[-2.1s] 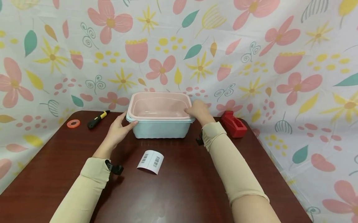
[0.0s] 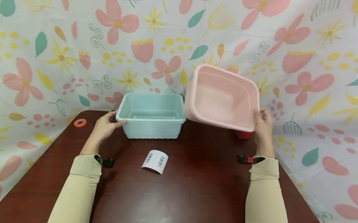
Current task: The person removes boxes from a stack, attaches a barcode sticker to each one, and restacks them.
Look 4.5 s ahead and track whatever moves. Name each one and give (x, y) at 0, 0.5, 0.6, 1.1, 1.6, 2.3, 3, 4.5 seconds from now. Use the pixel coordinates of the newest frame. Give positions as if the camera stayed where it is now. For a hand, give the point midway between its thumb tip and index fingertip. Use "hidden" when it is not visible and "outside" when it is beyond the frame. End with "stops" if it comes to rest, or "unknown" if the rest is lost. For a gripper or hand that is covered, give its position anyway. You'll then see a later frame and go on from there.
pink plastic box: (223, 98) (217, 117) (216, 119) stops
white sticker backing sheet: (156, 161) (156, 161) (156, 161) (156, 161) (156, 161) (156, 161) (156, 161) (163, 152)
white barcode sticker: (149, 158) (149, 158) (149, 158) (149, 158) (149, 158) (149, 158) (149, 158) (159, 147)
white barcode sticker: (161, 162) (161, 162) (161, 162) (161, 162) (161, 162) (161, 162) (161, 162) (166, 157)
right hand: (260, 109) (253, 120) (251, 122) (248, 119) (248, 117) (253, 111) (174, 143) (171, 152)

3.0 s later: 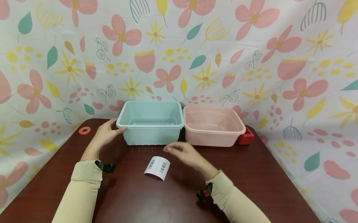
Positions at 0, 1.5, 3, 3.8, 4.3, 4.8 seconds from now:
white sticker backing sheet: (158, 167) (164, 157) (168, 166) (174, 170) (178, 171) (176, 173)
white barcode sticker: (152, 164) (160, 152) hidden (167, 171) (172, 173) (170, 173)
white barcode sticker: (163, 168) (167, 161) (172, 168) (179, 168) (181, 167) (180, 170)
left hand: (129, 122) (129, 122) (175, 158) (175, 160) stops
right hand: (174, 147) (172, 156) (175, 161) stops

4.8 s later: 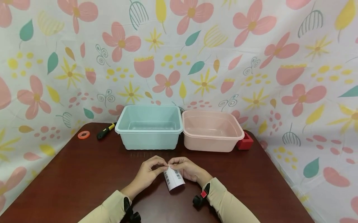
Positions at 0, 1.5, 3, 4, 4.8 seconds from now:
white sticker backing sheet: (174, 178) (183, 166) (185, 181) (154, 175) (154, 175)
white barcode sticker: (168, 178) (173, 165) (160, 155) (153, 152) (150, 144)
white barcode sticker: (178, 175) (188, 168) (190, 179) hidden (159, 173)
left hand: (174, 167) (171, 162) (159, 153) (152, 148) (149, 140)
right hand: (174, 167) (191, 159) (187, 167) (166, 152) (163, 142)

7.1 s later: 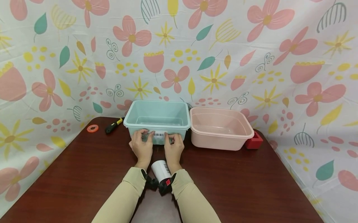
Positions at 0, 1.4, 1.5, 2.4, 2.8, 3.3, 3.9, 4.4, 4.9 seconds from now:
white sticker backing sheet: (161, 170) (161, 170) (161, 170) (161, 170) (163, 173) (171, 171) (172, 170) (172, 168) (173, 167)
white barcode sticker: (167, 168) (167, 168) (167, 168) (167, 168) (168, 170) (177, 169) (178, 169) (178, 167) hidden
left hand: (157, 132) (157, 138) (158, 139) (165, 152) (167, 163) (174, 162) (175, 164) (176, 160) (178, 159)
right hand: (172, 137) (173, 140) (171, 140) (174, 144) (176, 152) (177, 158) (180, 157) (181, 156) (178, 159)

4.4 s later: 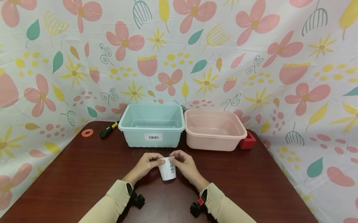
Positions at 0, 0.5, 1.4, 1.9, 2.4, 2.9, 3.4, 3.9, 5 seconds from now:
white sticker backing sheet: (167, 169) (168, 169) (169, 171) (170, 171) (170, 168) (167, 170) (166, 172) (166, 164) (159, 156)
white barcode sticker: (172, 167) hidden hidden hidden hidden hidden hidden (173, 156) (174, 149)
left hand: (171, 162) (172, 161) (173, 164) (173, 164) (172, 165) (170, 162) (171, 162) (169, 157) (160, 149)
right hand: (176, 157) (172, 160) (173, 162) (175, 161) (178, 156) (174, 160) (175, 159) (182, 153) (184, 151)

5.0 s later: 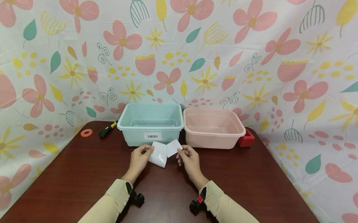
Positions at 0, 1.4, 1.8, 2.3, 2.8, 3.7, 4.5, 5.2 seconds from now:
white sticker backing sheet: (158, 155) (149, 154) stops
white barcode sticker: (173, 148) (185, 153) (194, 156) (195, 159) (199, 156) (212, 145) stops
left hand: (159, 148) (147, 145) (148, 145) (185, 157) (198, 154) (211, 146) stops
right hand: (183, 149) (197, 153) (208, 154) (208, 159) (211, 153) (226, 145) (227, 143) (227, 142)

